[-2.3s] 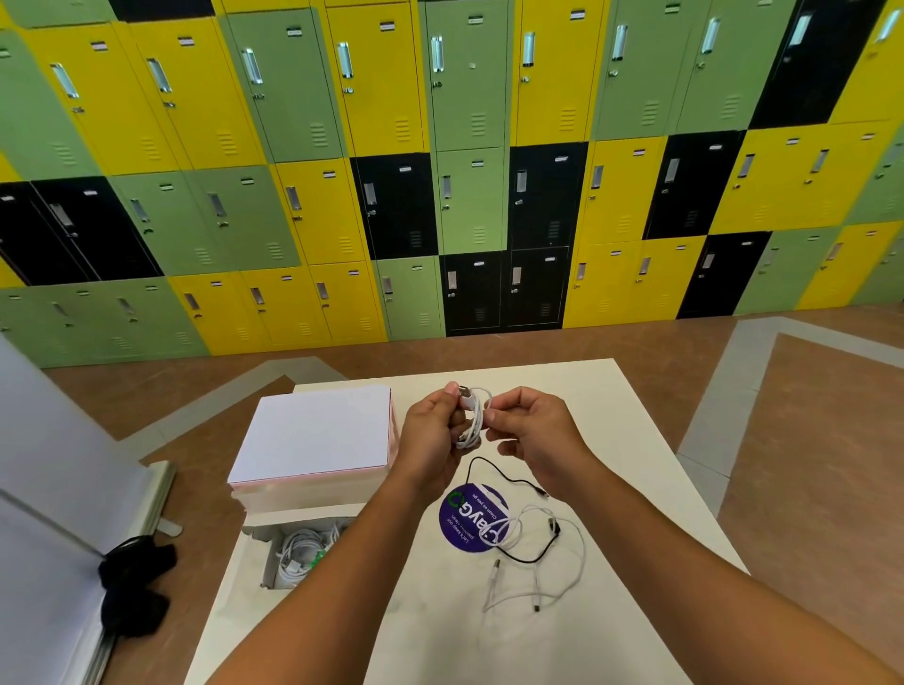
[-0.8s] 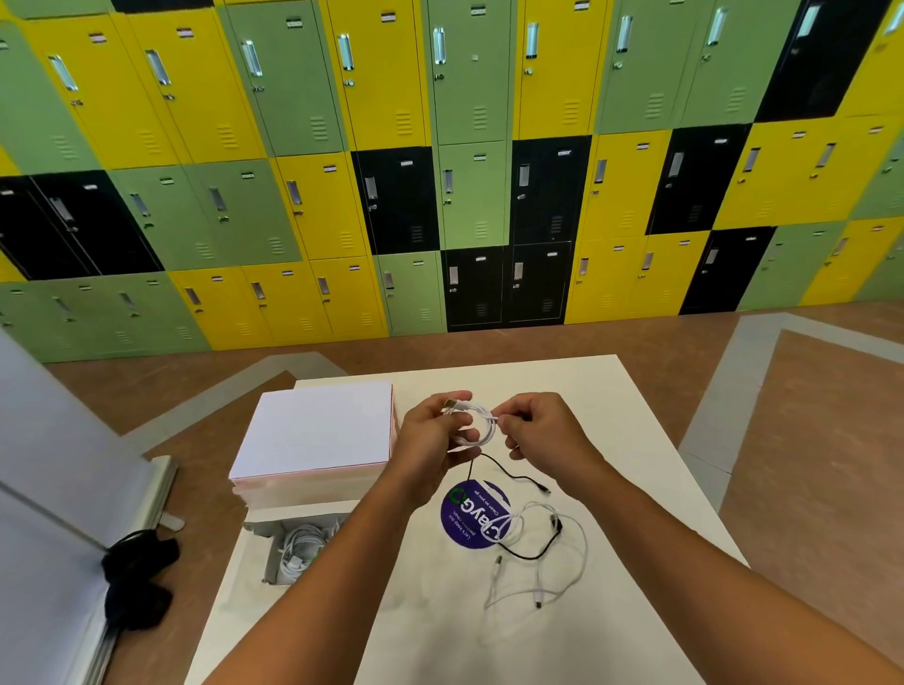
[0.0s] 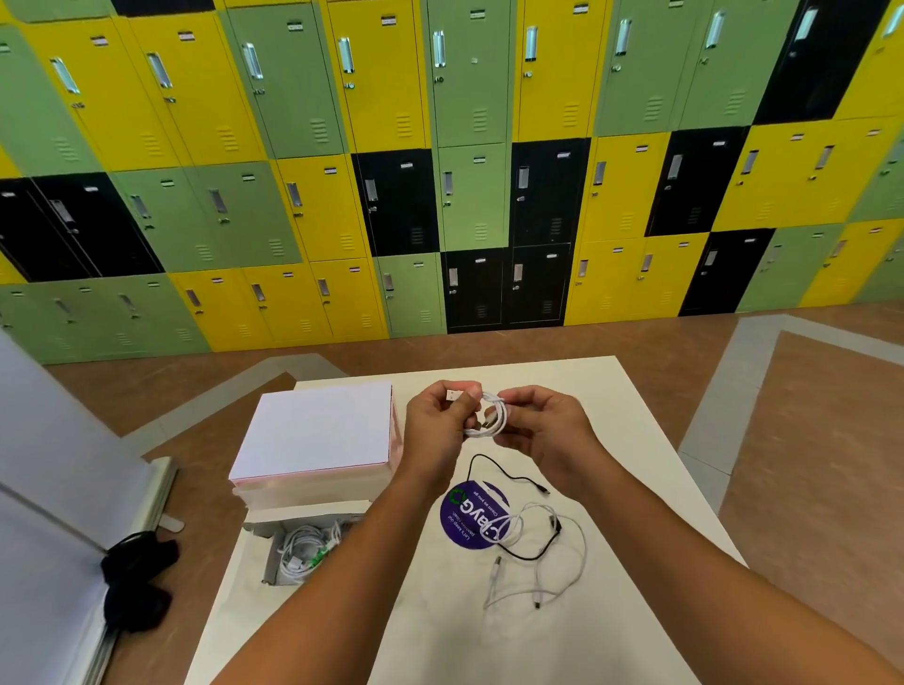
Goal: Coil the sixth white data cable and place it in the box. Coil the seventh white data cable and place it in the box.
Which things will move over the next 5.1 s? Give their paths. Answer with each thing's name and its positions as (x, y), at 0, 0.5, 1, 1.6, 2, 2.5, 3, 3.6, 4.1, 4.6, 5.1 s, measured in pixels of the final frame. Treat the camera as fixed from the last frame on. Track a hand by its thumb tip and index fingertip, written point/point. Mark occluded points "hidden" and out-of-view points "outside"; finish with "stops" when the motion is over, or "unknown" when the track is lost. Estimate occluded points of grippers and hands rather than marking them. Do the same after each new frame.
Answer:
white data cable: (487, 415) (477, 419) (470, 421) (432, 448) (348, 490) (295, 563) (299, 552) (300, 551) hidden hidden hidden
white data cable: (535, 555) (535, 555) (535, 555) (535, 555) (535, 555) (535, 555) (535, 555) (535, 555) (535, 555) (524, 542) (523, 466)
left hand: (474, 389)/(480, 389) (469, 392)/(471, 391) (454, 399)/(464, 405) (413, 440)/(419, 430) (328, 493)/(334, 484) (280, 570)/(278, 559) (273, 556)/(284, 549) (287, 547)/(290, 539) (380, 548)/(383, 542) (503, 553)/(501, 530) (528, 499)/(525, 485)
right hand: (502, 411)/(497, 403) (486, 425)/(483, 404) (487, 420)/(487, 411) (450, 435)/(446, 433) (371, 487)/(367, 480) (318, 566)/(302, 561) (306, 555)/(299, 529) (318, 560)/(288, 534) (441, 543)/(425, 543) (564, 545)/(549, 530) (551, 448)/(527, 422)

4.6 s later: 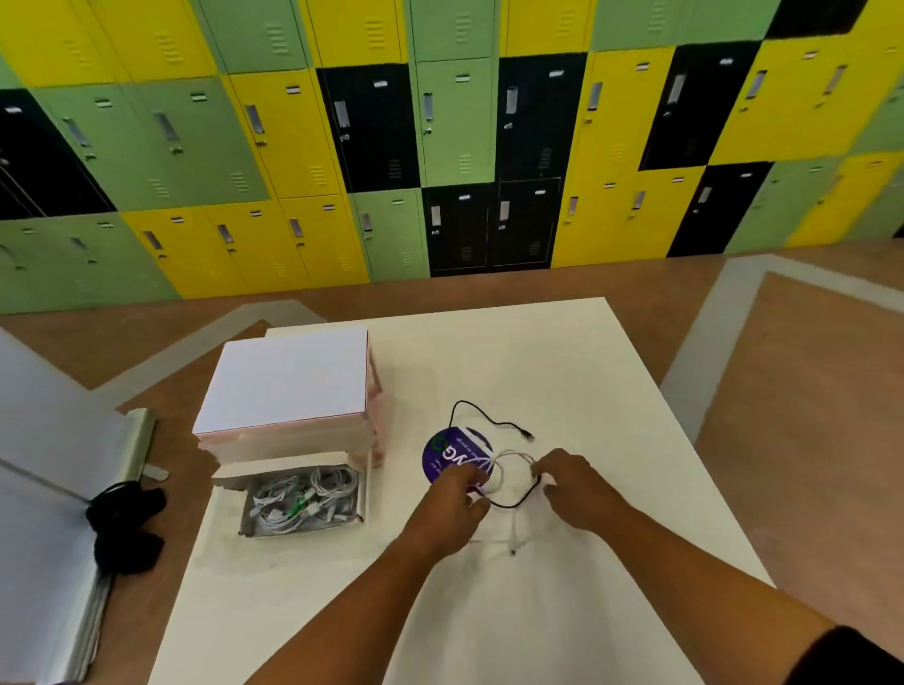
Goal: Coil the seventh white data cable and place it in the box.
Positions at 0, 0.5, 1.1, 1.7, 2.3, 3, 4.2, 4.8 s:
white data cable: (508, 487) (510, 413) (498, 371) (498, 398) (497, 404) (540, 385) (516, 364) (494, 379)
left hand: (487, 499)/(485, 476) (514, 446)/(511, 432) (480, 351)/(479, 349) (488, 373)/(486, 352) (497, 368)/(473, 394) (424, 400)/(437, 396) (476, 413)/(470, 437) (467, 375)/(483, 408)
right hand: (549, 488)/(534, 474) (539, 394)/(514, 367) (513, 377)/(500, 381) (497, 395)/(492, 421) (507, 373)/(499, 406) (597, 339)/(567, 344) (566, 290)/(583, 261) (511, 331)/(505, 345)

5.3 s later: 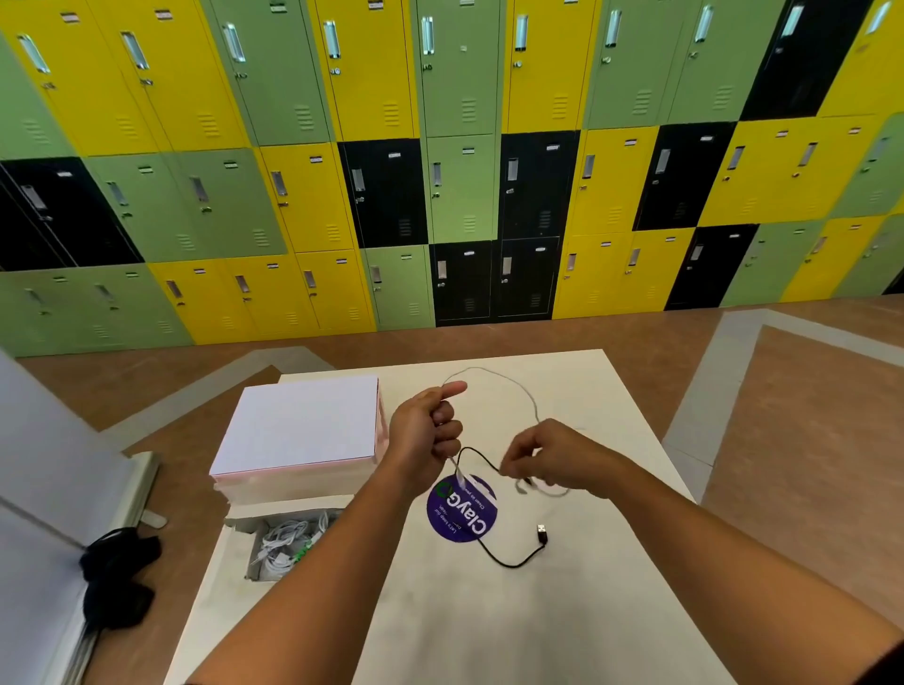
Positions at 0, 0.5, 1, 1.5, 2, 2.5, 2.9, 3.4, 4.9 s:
white data cable: (508, 417) (502, 443) (542, 472) (539, 450) (546, 463) (557, 542) (484, 420) (549, 490) (518, 408)
left hand: (439, 396)/(463, 390) (486, 411)/(509, 419) (480, 415)/(501, 450) (482, 412)/(503, 422) (475, 405)/(479, 432) (446, 384)/(452, 403) (469, 399)/(479, 428) (480, 409)/(484, 434) (421, 360)/(434, 375)
right hand: (507, 470)/(504, 474) (511, 417)/(495, 386) (509, 378)/(512, 385) (526, 358)/(527, 364) (525, 374)/(521, 382) (476, 477)/(475, 487) (479, 413)/(471, 417) (494, 398)/(492, 403) (530, 452)/(512, 441)

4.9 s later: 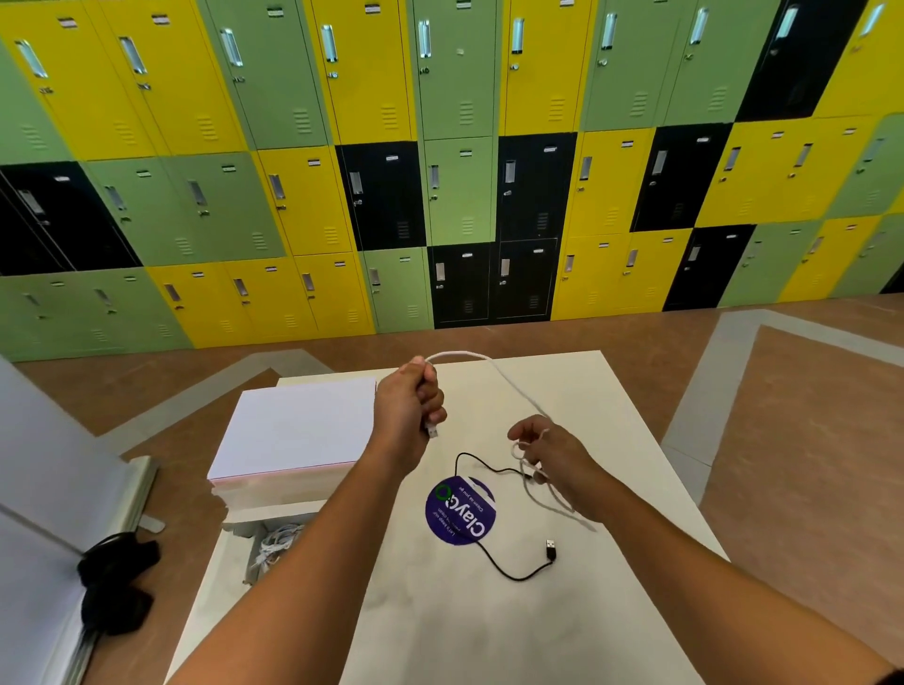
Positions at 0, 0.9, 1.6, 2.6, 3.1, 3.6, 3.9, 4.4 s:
white data cable: (516, 410) (515, 402) (494, 475) (494, 503) (485, 435) (488, 453) (485, 437) (487, 434)
left hand: (419, 363)/(432, 377) (417, 379)/(423, 389) (453, 372)/(470, 391) (419, 366)/(443, 365) (462, 410)/(483, 436) (460, 387)/(470, 410) (463, 387)/(475, 409) (462, 379)/(480, 399)
right hand: (528, 453)/(510, 443) (534, 455)/(536, 431) (486, 394)/(469, 402) (467, 443)/(455, 462) (477, 405)/(479, 416) (474, 391)/(476, 414) (475, 394)/(486, 414) (485, 378)/(478, 402)

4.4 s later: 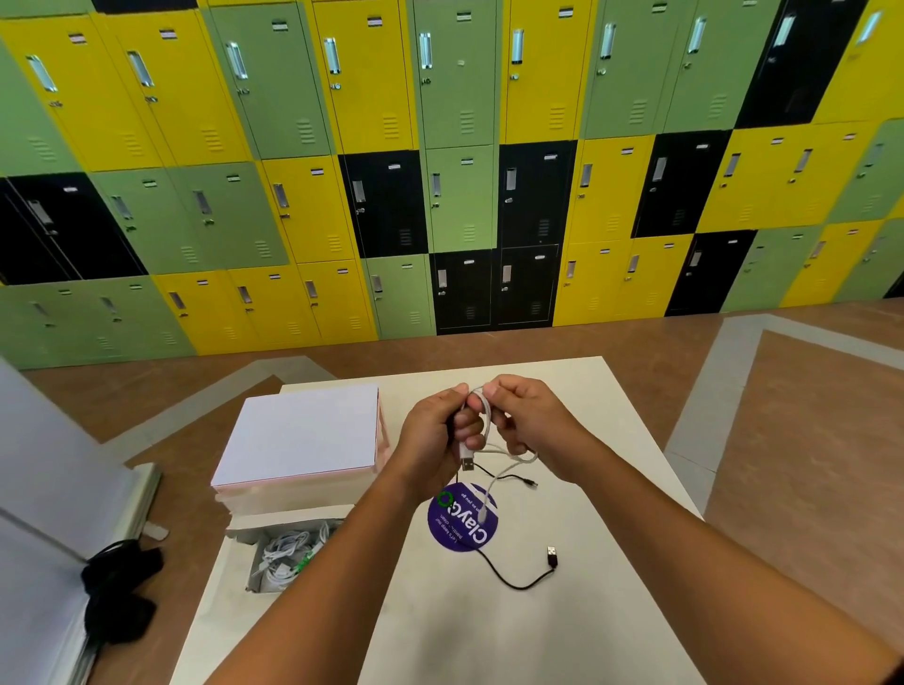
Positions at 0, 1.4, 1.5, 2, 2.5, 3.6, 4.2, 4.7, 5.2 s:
white data cable: (487, 441) (459, 459) (457, 449) (502, 444) (471, 421) (459, 445) (492, 462) (492, 459) (465, 417)
left hand: (463, 386)/(480, 406) (430, 389)/(448, 384) (445, 393)/(462, 397) (464, 410)/(478, 431) (438, 385)/(444, 406) (442, 392)/(464, 410) (469, 414)/(481, 439) (472, 400)/(487, 427) (435, 375)/(442, 399)
right hand: (485, 384)/(479, 408) (465, 513)/(460, 486) (468, 500)/(462, 478) (474, 407)/(482, 416) (504, 412)/(498, 421) (463, 489)/(458, 466) (478, 416)/(482, 415) (478, 404)/(492, 430) (499, 426)/(494, 435)

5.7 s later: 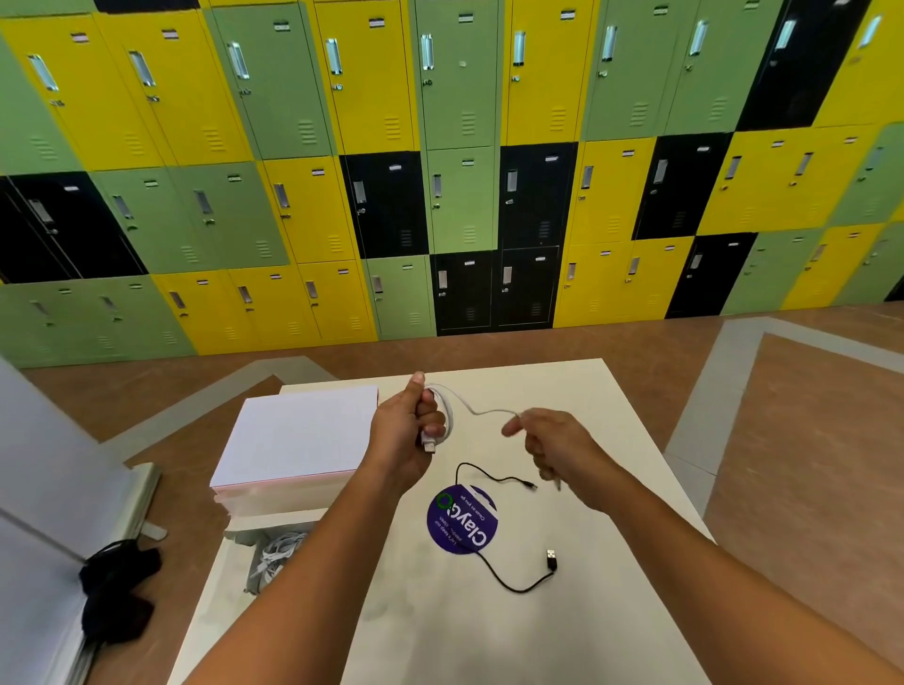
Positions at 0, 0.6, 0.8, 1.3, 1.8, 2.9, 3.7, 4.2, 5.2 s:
white data cable: (452, 417) (476, 416) (466, 411) (477, 416) (468, 424) (441, 438) (458, 432) (471, 428) (471, 423)
left hand: (422, 377)/(431, 398) (453, 386)/(460, 411) (437, 374)/(444, 401) (454, 380)/(463, 406) (452, 383)/(460, 411) (425, 393)/(438, 422) (448, 385)/(457, 415) (458, 381)/(473, 411) (444, 382)/(464, 404)
right hand: (526, 423)/(507, 439) (510, 382)/(504, 369) (538, 384)/(533, 372) (507, 388)/(513, 386) (477, 425)/(477, 425) (501, 496)/(470, 490) (501, 471)/(478, 462) (468, 429)/(464, 430) (479, 416)/(478, 436)

